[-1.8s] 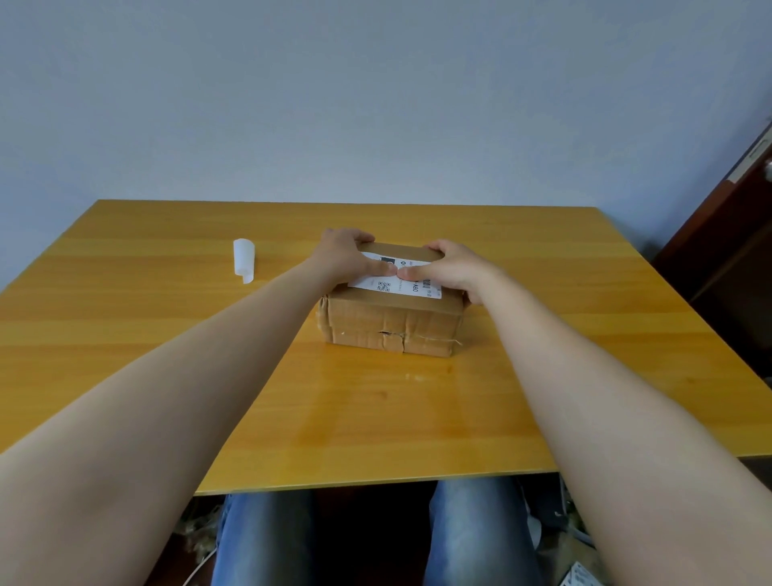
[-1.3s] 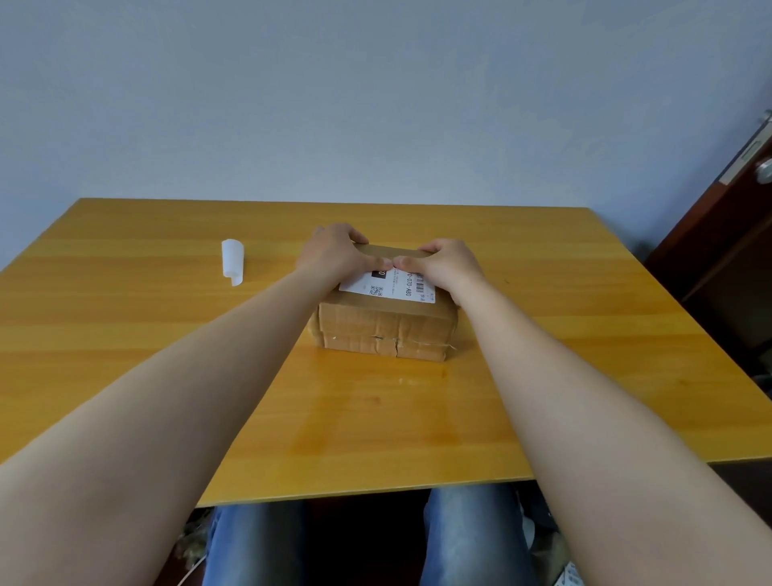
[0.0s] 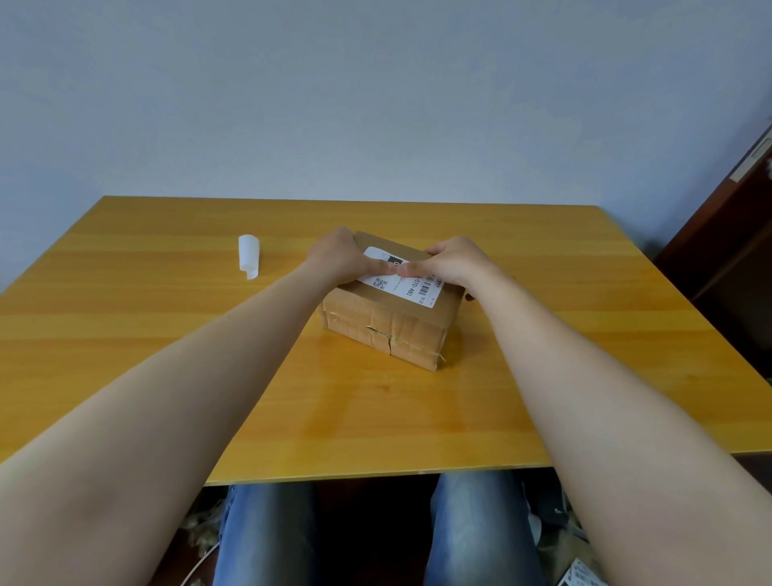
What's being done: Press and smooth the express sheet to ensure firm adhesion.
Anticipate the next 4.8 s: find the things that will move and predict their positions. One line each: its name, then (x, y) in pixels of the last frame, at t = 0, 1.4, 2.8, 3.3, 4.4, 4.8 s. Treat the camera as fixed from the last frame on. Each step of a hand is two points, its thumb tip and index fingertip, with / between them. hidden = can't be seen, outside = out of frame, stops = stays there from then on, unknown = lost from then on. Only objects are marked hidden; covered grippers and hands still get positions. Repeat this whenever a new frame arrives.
left hand: (398, 267)/(359, 261) (399, 266)/(370, 257) (388, 246)/(357, 234) (405, 281)/(363, 261) (389, 244)/(365, 259) (393, 244)/(367, 249)
right hand: (395, 264)/(423, 249) (398, 257)/(404, 266) (388, 241)/(416, 261) (404, 274)/(408, 265) (387, 239)/(420, 260) (391, 244)/(418, 266)

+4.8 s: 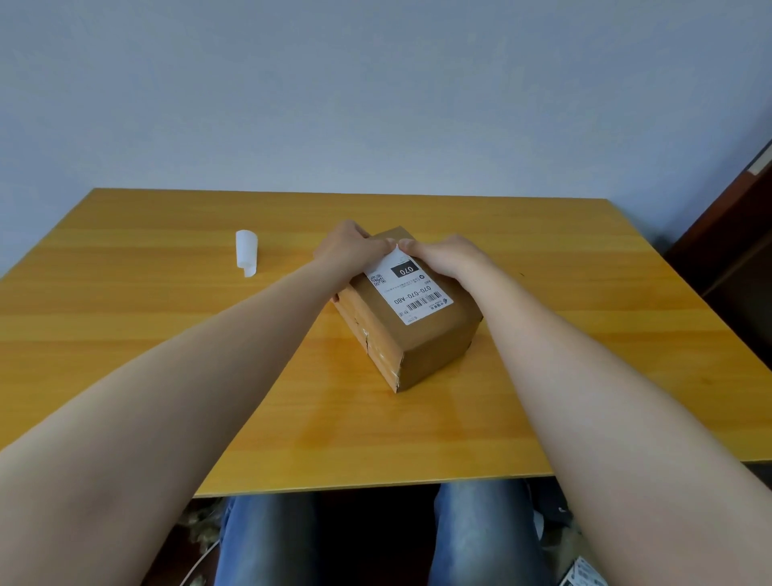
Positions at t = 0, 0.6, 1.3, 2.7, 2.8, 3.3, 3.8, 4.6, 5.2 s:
left hand: (397, 241)/(370, 246) (402, 279)/(358, 234) (397, 260)/(359, 235) (396, 239)/(355, 226) (403, 246)/(355, 228) (409, 264)/(355, 237) (406, 261)/(358, 236) (396, 233)/(359, 233) (410, 257)/(391, 247)
right hand: (396, 241)/(423, 263) (403, 287)/(409, 279) (389, 270)/(422, 273) (407, 245)/(417, 259) (407, 259)/(414, 263) (407, 281)/(414, 271) (397, 275)/(413, 267) (391, 235)/(413, 253) (399, 244)/(430, 217)

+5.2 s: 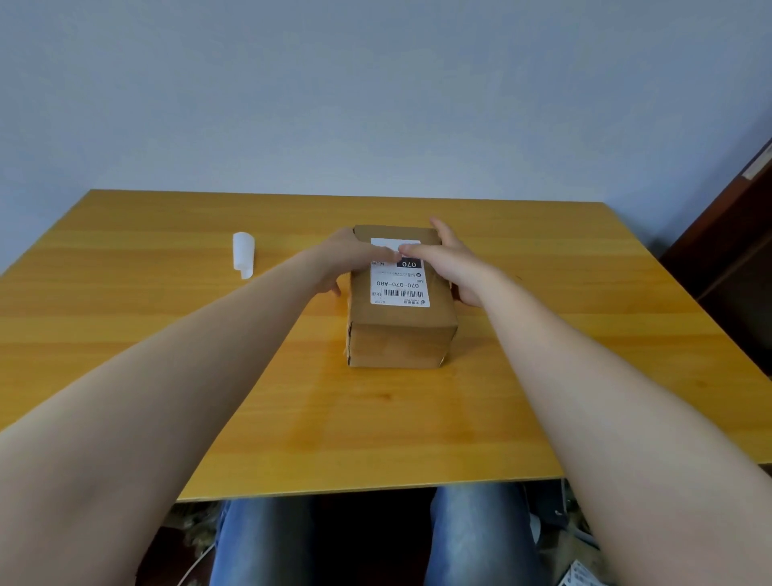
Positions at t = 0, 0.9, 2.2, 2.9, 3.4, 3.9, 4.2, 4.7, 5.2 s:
brown cardboard box with shipping label: (401, 297) (394, 303) (388, 311) (386, 312) (386, 311) (385, 310) (387, 310) (389, 315) (394, 297)
left hand: (407, 260)/(388, 249) (394, 250)/(375, 262) (404, 298)/(385, 282) (405, 280)/(375, 282) (405, 264)/(362, 274) (402, 252)/(365, 269) (402, 251)/(364, 269) (412, 308)/(365, 302) (386, 265)/(326, 250)
right hand: (396, 246)/(427, 220) (387, 254)/(416, 235) (390, 274)/(414, 236) (395, 268)/(421, 241) (392, 254)/(424, 242) (390, 239)/(426, 250) (394, 234)/(428, 247) (407, 241)/(418, 255) (401, 253)/(453, 257)

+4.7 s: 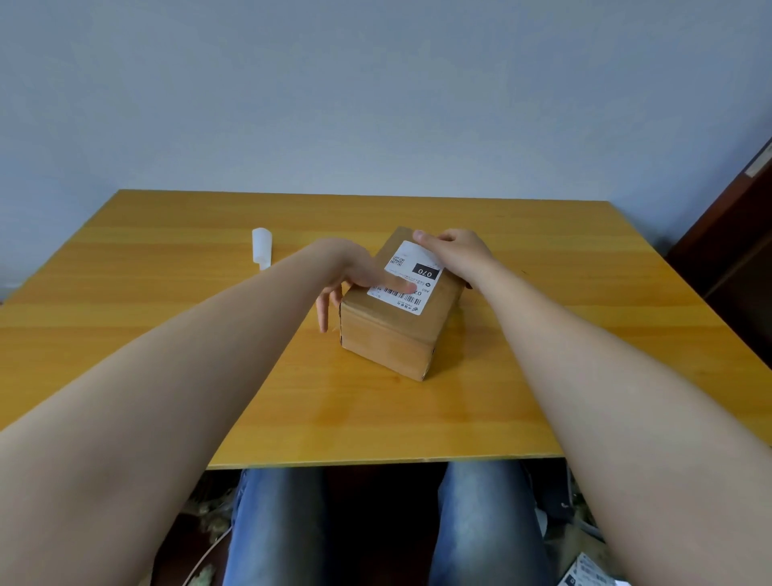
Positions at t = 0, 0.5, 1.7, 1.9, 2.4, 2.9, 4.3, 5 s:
brown cardboard box with shipping label: (399, 303) (403, 287) (402, 284) (405, 285) (405, 286) (405, 287) (421, 282) (407, 290)
left hand: (420, 294)/(376, 291) (396, 255)/(340, 242) (356, 240)/(353, 259) (391, 240)/(360, 243) (398, 246)/(379, 236) (393, 232)/(380, 238) (382, 253)/(349, 242) (379, 268)/(363, 275)
right hand: (416, 233)/(427, 247) (411, 244)/(460, 250) (447, 242)/(469, 243) (418, 234)/(453, 223) (392, 256)/(413, 235) (391, 237)/(420, 237) (435, 248)/(465, 267) (427, 263)/(453, 284)

